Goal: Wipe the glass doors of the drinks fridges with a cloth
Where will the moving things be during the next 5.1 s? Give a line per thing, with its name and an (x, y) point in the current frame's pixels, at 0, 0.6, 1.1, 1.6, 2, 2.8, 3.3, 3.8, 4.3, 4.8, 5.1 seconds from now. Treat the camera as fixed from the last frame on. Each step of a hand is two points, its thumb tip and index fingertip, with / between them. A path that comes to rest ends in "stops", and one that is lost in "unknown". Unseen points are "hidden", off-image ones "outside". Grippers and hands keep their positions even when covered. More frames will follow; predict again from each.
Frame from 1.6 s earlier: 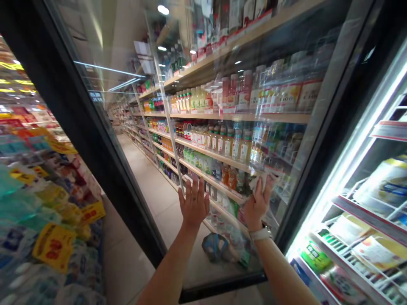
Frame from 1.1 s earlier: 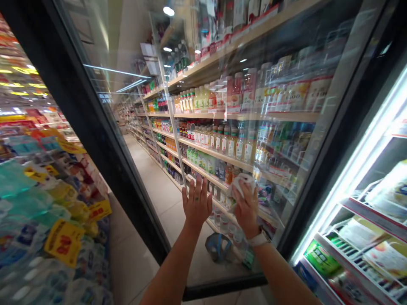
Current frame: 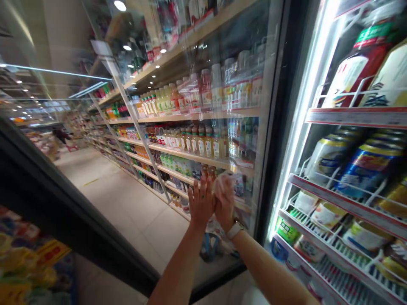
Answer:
white cleaning cloth: (224, 185) (262, 177) (257, 193) (288, 261) outside hidden hidden hidden hidden outside (365, 247)
glass fridge door with grey frame: (175, 144) (174, 144) (163, 150) (157, 157) (158, 176) (284, 291) hidden hidden outside outside outside
left hand: (212, 193)/(209, 181) (215, 195)/(210, 182) (218, 202)/(214, 189) (227, 213)/(224, 197) (245, 273)/(249, 244) unknown
right hand: (222, 195)/(221, 182) (258, 189)/(258, 174) (255, 205)/(257, 187) (292, 259)/(297, 234) outside unknown

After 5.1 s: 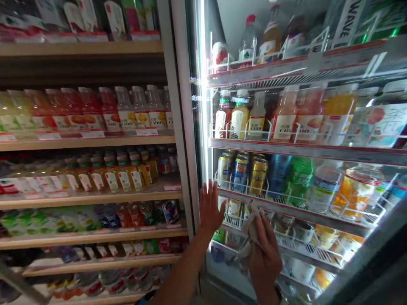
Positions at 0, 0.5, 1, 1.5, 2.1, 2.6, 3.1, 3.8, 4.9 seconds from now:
white cleaning cloth: (251, 230) (236, 205) (234, 177) (237, 174) (238, 196) (241, 220) (257, 198) (303, 201) (346, 207)
left hand: (223, 200)/(215, 183) (223, 196)/(217, 182) (224, 199)/(217, 183) (224, 201)/(217, 183) (224, 199)/(217, 183) (224, 198)/(217, 183) (227, 198)/(218, 184) (278, 207)/(275, 189) (316, 221)/(316, 202)
right hand: (257, 235)/(256, 217) (239, 215)/(224, 208) (232, 189)/(221, 177) (233, 187)/(224, 176) (238, 205)/(226, 197) (243, 228)/(231, 222) (258, 209)/(244, 198) (296, 211)/(284, 198) (333, 217)/(322, 200)

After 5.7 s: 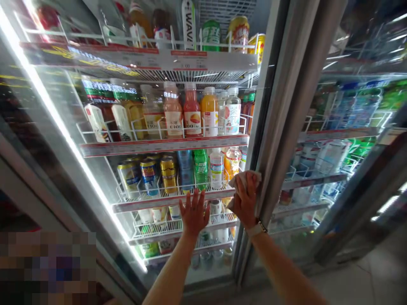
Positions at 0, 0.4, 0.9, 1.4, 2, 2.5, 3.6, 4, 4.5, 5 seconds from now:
white cleaning cloth: (245, 185) (236, 201) (193, 214) (166, 187) (123, 196) (127, 222) (113, 201) (127, 228) (148, 233) (175, 218)
left hand: (207, 204)/(203, 193) (208, 205)/(203, 193) (170, 213)/(159, 202) (123, 217)/(100, 207) (116, 224)/(97, 207) (128, 233)/(116, 207) (108, 231)/(91, 213) (107, 228)/(94, 211) (123, 225)/(99, 215) (154, 223)/(142, 211)
right hand: (238, 193)/(237, 180) (229, 209)/(227, 197) (193, 223)/(182, 214) (161, 203)/(146, 190) (120, 212)/(101, 202) (126, 232)/(108, 224) (111, 215)/(87, 207) (132, 234)/(109, 234) (152, 239)/(132, 240) (174, 228)/(161, 222)

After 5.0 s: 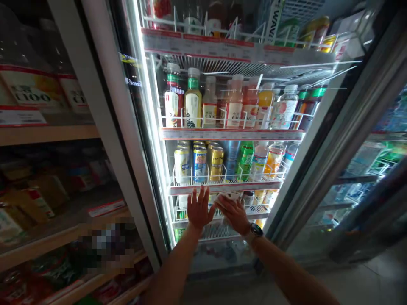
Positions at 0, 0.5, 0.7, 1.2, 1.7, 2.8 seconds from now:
white cleaning cloth: (226, 201) (239, 177) (230, 202) (246, 181) (246, 181) (239, 216)
left hand: (213, 203)/(207, 190) (213, 205)/(207, 190) (213, 205)/(207, 191) (213, 205)/(207, 191) (214, 205)/(209, 190) (238, 237)/(226, 219)
right hand: (225, 210)/(214, 204) (235, 189)/(226, 179) (231, 209)/(220, 203) (240, 190)/(235, 180) (239, 194)/(233, 182) (242, 226)/(231, 223)

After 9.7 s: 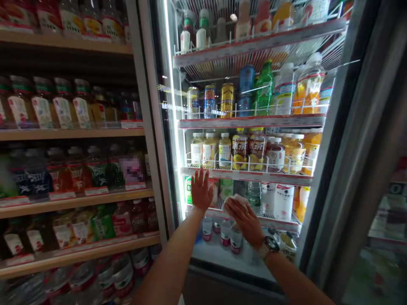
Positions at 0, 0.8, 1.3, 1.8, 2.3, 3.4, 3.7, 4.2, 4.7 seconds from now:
white cleaning cloth: (236, 205) (253, 213) (237, 218) (246, 212) (297, 213) (240, 220) (270, 215) (251, 213) (237, 222)
left hand: (211, 185)/(207, 171) (217, 203)/(211, 190) (217, 204)/(212, 191) (217, 204)/(212, 191) (216, 205)/(211, 192) (214, 218)/(210, 204) stops
right hand: (238, 215)/(225, 205) (251, 225)/(246, 210) (236, 228)/(228, 213) (243, 222)/(239, 206) (276, 219)/(287, 205) (240, 230)/(231, 219) (258, 223)/(258, 208) (248, 224)/(244, 211) (238, 230)/(230, 218)

